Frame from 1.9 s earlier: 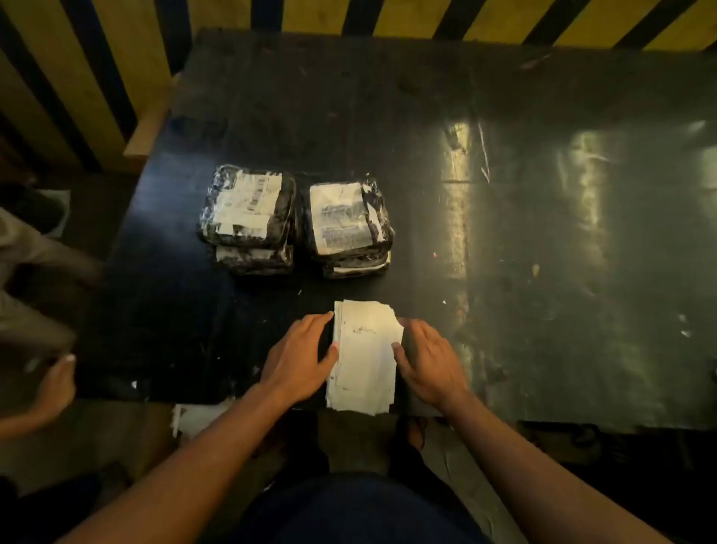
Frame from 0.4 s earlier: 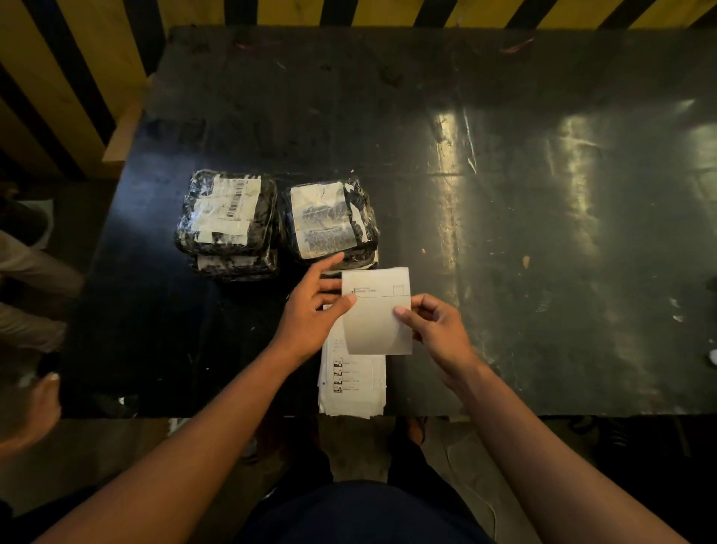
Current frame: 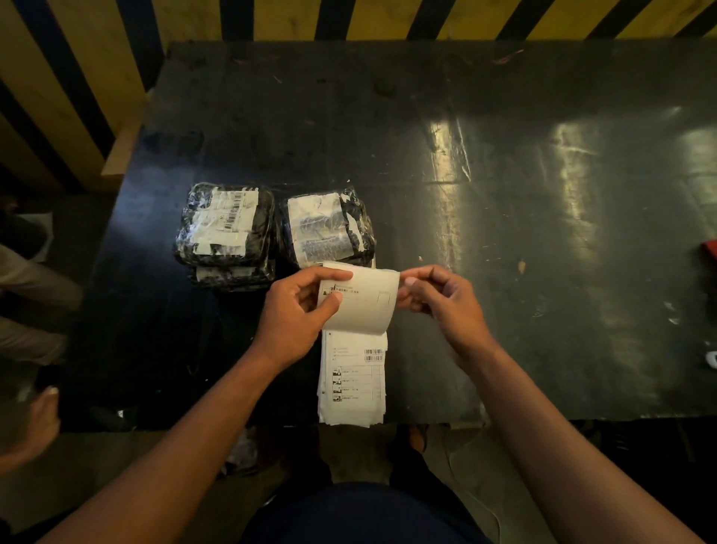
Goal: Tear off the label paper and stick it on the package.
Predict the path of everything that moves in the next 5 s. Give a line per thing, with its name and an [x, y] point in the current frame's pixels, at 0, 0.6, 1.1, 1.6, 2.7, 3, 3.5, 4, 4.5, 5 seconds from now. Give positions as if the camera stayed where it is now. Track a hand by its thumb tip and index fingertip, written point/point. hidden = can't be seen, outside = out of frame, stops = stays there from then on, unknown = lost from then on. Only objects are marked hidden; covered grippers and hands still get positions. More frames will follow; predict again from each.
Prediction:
white label with small header print: [358, 298] [354, 298] [359, 302] [379, 327] [374, 292] [365, 285] [345, 297] [309, 322] [349, 291] [346, 296]
white backing paper: hidden hidden hidden hidden [397, 323] [395, 304] [391, 298] [313, 331] [365, 311] [363, 312]
left hand: [338, 297]/[347, 278] [333, 293]/[344, 274] [339, 293]/[347, 270] [381, 298]/[377, 281] [366, 286]/[362, 272] [349, 282]/[345, 270] [317, 298]/[314, 284] [302, 302]/[299, 288] [332, 285]/[327, 270] [336, 292]/[332, 277]
right hand: [410, 286]/[400, 282] [405, 279]/[396, 283] [402, 284]/[397, 287] [385, 287]/[383, 291] [389, 281]/[392, 277] [384, 286]/[392, 271] [414, 299]/[419, 286] [411, 312]/[411, 305] [377, 312]/[378, 299] [353, 331]/[370, 293]

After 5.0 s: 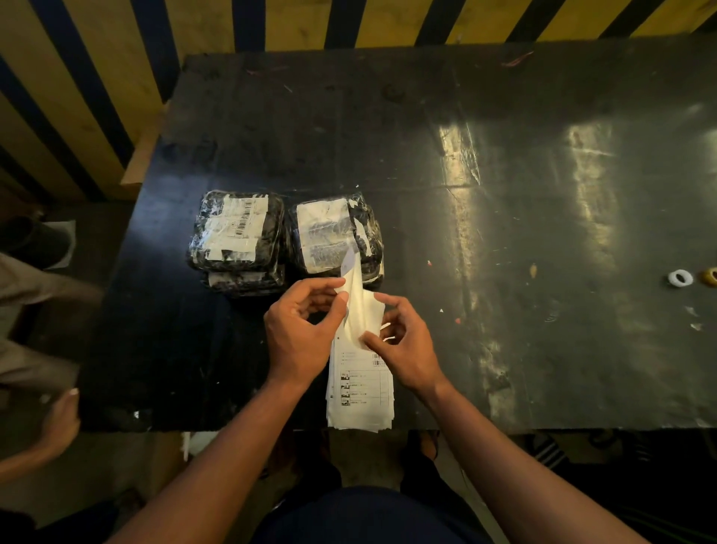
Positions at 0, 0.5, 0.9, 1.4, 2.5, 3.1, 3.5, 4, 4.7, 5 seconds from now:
white label with small header print: [352, 301] [347, 294] [347, 301] [342, 298] [322, 308] [345, 298] [344, 291] [350, 298] [349, 302] [338, 270]
white backing paper: [369, 316] [366, 308] [372, 299] [380, 301] [453, 308] [406, 312] stops
left hand: [343, 296]/[338, 282] [339, 293]/[335, 277] [335, 298]/[329, 283] [318, 304]/[316, 289] [290, 300]/[288, 288] [337, 301]/[335, 287] [336, 290]/[332, 278] [311, 263]/[307, 250] [327, 305]/[325, 284] [316, 275]/[314, 252]
right hand: [360, 336]/[376, 297] [366, 305]/[370, 271] [377, 295]/[371, 278] [378, 290]/[389, 268] [451, 314]/[453, 294] [387, 319]/[392, 314] [360, 327]/[346, 306] [374, 305]/[366, 288] [371, 299]/[371, 278] [361, 268]/[362, 247]

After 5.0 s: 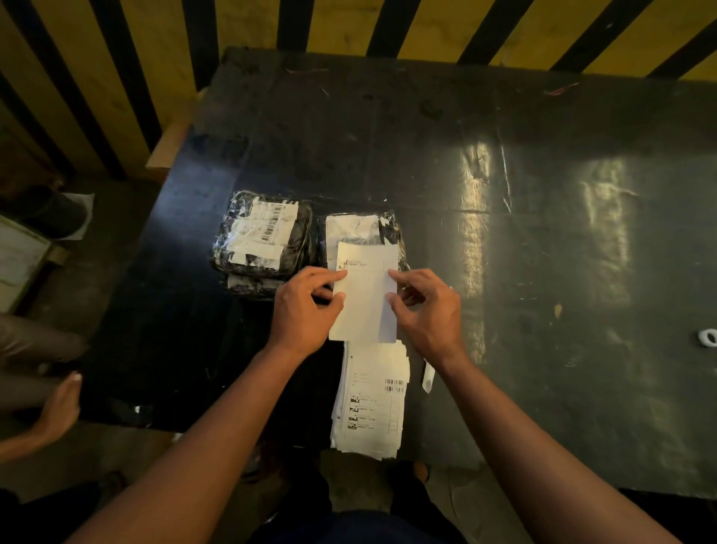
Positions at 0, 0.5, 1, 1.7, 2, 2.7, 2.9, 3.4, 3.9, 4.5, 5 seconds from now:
white label with small header print: [365, 293] [364, 244] [364, 247] [359, 249] stops
left hand: [341, 295]/[343, 271] [341, 249]/[339, 226] [343, 252]/[337, 230] [341, 262]/[338, 236] [342, 259]/[344, 229] [341, 260]/[345, 226] [340, 258]/[343, 226] [341, 259]/[345, 228] [341, 261]/[344, 230] [374, 272]/[348, 232] [364, 320]/[360, 273]
right hand: [389, 294]/[393, 272] [383, 239]/[386, 220] [382, 243]/[384, 224] [377, 257]/[376, 234] [372, 255]/[365, 220] [370, 256]/[367, 213] [374, 254]/[365, 224] [385, 267]/[367, 241] [390, 298]/[376, 266] [383, 268]/[375, 244] [383, 271]/[374, 244]

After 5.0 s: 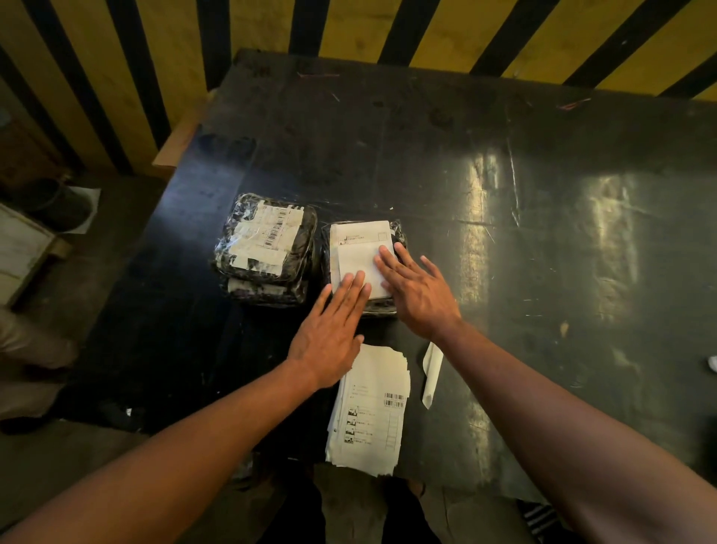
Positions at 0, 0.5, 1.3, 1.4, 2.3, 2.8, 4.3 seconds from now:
white label with small header print: [363, 259] [361, 259] [363, 258] [363, 258] [365, 256] [366, 255] [603, 324]
black plastic-wrapped package: [365, 261] [365, 261] [365, 261] [365, 261] [365, 261] [367, 258] [597, 322]
left hand: [366, 331]/[364, 282] [364, 321]/[359, 272] [361, 285]/[355, 242] [350, 280]/[341, 240] [356, 279]/[340, 242] [361, 272]/[337, 235] [572, 352]/[574, 305]
right hand: [387, 281]/[380, 253] [388, 281]/[381, 253] [388, 282]/[380, 253] [388, 280]/[380, 252] [385, 274]/[391, 244] [375, 276]/[391, 236] [588, 356]/[610, 323]

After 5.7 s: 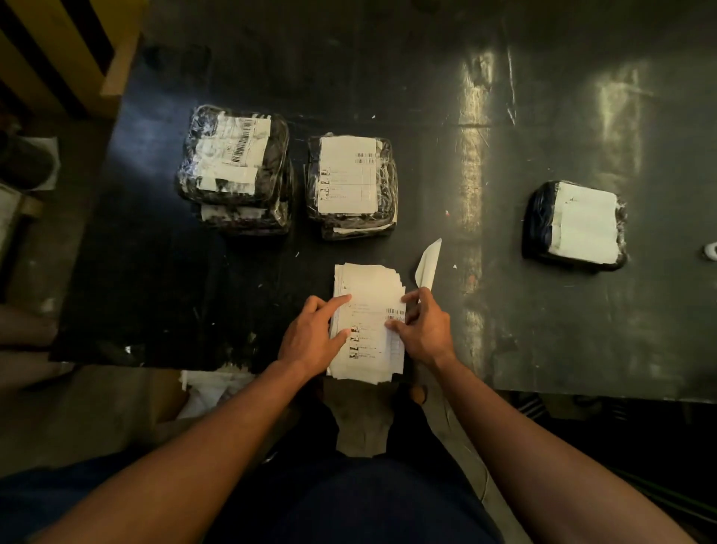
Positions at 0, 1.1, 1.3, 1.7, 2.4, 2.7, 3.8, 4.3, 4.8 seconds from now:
white label with barcodes: [369, 322] [386, 253] [372, 236] [352, 216] [366, 191] [401, 183] [405, 223] [369, 195] [363, 222]
white backing paper: hidden hidden hidden hidden hidden hidden [415, 243] [413, 220] [399, 236]
left hand: [347, 330]/[343, 292] [358, 247]/[366, 222] [342, 235]/[353, 204] [320, 218]/[333, 175] [339, 195]/[333, 154] [407, 185]/[396, 144] [375, 166]/[377, 141] [343, 185]/[335, 157] [344, 213]/[339, 190]
right hand: [387, 321]/[403, 304] [414, 238]/[420, 212] [433, 200]/[431, 175] [437, 167]/[435, 147] [436, 158]/[437, 141] [421, 162]/[426, 132] [401, 172]/[412, 156] [428, 186]/[431, 166] [427, 215]/[419, 201]

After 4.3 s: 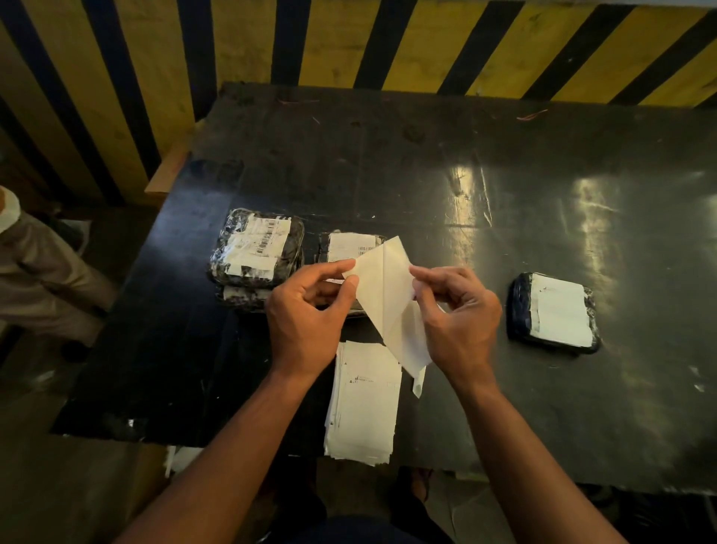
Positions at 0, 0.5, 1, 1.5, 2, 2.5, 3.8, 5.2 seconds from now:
white label with barcodes: [372, 289] [366, 307] [358, 313] [342, 313] [360, 340] [374, 339] [374, 316] [361, 298]
white backing paper: [404, 308] [394, 319] [402, 315] [440, 329] [447, 351] [434, 354] [434, 384] [434, 384]
left hand: [351, 279]/[346, 258] [351, 299]/[347, 281] [331, 304]/[328, 290] [300, 303]/[296, 289] [328, 316]/[328, 304] [345, 315]/[345, 304] [330, 295]/[330, 281] [340, 306]/[339, 279]
right hand: [417, 280]/[418, 266] [418, 301]/[411, 290] [415, 313]/[427, 296] [467, 332]/[479, 318] [447, 349]/[453, 335] [427, 345]/[431, 329] [392, 315]/[391, 295] [388, 305]/[388, 289]

